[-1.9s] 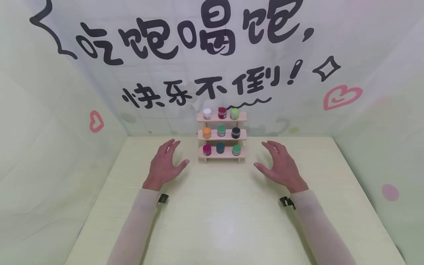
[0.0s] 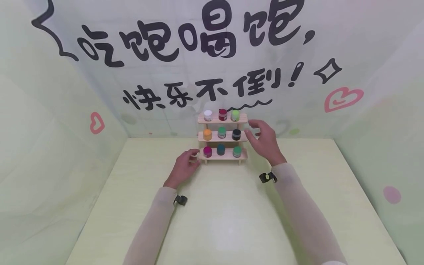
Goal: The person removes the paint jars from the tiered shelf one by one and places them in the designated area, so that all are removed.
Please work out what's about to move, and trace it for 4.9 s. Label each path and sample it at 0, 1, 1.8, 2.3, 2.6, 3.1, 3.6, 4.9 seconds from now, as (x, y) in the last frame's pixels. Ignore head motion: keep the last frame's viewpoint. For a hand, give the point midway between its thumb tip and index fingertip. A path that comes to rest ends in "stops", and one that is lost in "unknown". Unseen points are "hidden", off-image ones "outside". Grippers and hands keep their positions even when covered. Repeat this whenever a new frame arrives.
light green paint jar: (235, 116) (235, 115) (241, 118) (246, 126) (250, 132) (255, 142) (262, 151) (267, 175)
right hand: (248, 126) (236, 114) (241, 116) (246, 124) (250, 130) (255, 140) (263, 149) (269, 175)

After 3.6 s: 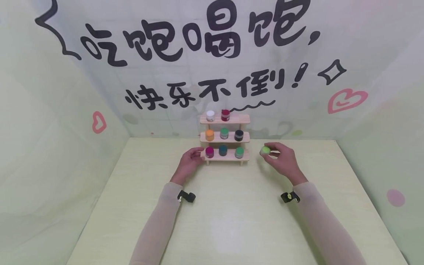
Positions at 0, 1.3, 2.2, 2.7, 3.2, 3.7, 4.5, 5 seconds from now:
light green paint jar: (265, 152) (270, 176) stops
right hand: (265, 150) (271, 176) (269, 165) (263, 157) (254, 142) (246, 131) (231, 115) (224, 114)

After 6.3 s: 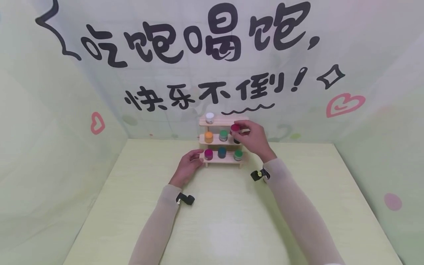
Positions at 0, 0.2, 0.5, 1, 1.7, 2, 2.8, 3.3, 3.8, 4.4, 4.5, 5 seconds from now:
dark red paint jar: (235, 130) (238, 134) (242, 139) (254, 151) (267, 164) (274, 168) (283, 176) (286, 180) stops
right hand: (234, 128) (237, 132) (241, 138) (254, 151) (267, 164) (275, 167) (283, 176) (286, 180) (289, 173) (287, 169) (285, 168) (277, 160)

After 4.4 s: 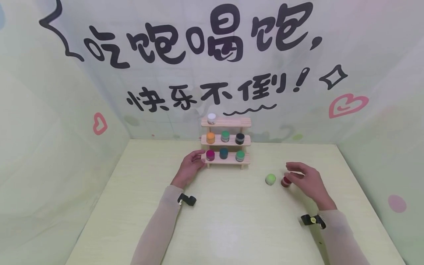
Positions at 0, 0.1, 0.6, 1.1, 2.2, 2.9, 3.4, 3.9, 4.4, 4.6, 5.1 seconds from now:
white paint jar: (211, 119) (211, 119) (211, 119) (211, 119) (211, 119) (211, 119) (212, 118) (212, 118) (216, 119) (222, 120) (235, 128)
right hand: (289, 170) (287, 168) (279, 161) (264, 153) (236, 135) (219, 119) (213, 117) (210, 116) (214, 118) (219, 119) (233, 126)

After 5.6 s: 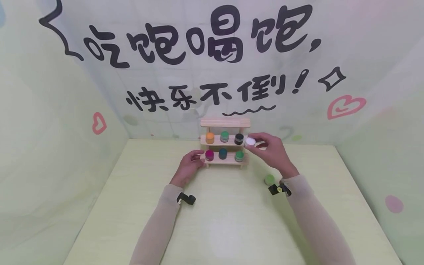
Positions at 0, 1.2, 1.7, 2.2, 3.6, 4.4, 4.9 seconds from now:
white paint jar: (250, 143) (290, 162) (296, 172) (298, 178) (302, 184) stops
right hand: (249, 142) (290, 163) (296, 171) (299, 179) (304, 181) (290, 164) (278, 156)

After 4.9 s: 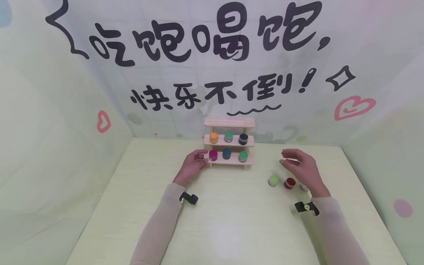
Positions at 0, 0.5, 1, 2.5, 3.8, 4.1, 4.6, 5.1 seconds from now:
black paint jar: (243, 139) (243, 139) (243, 139) (245, 141) (264, 168) (266, 173) (271, 181) (275, 189)
right hand: (284, 156) (271, 149) (255, 140) (245, 141) (263, 167) (266, 173) (272, 181) (275, 190)

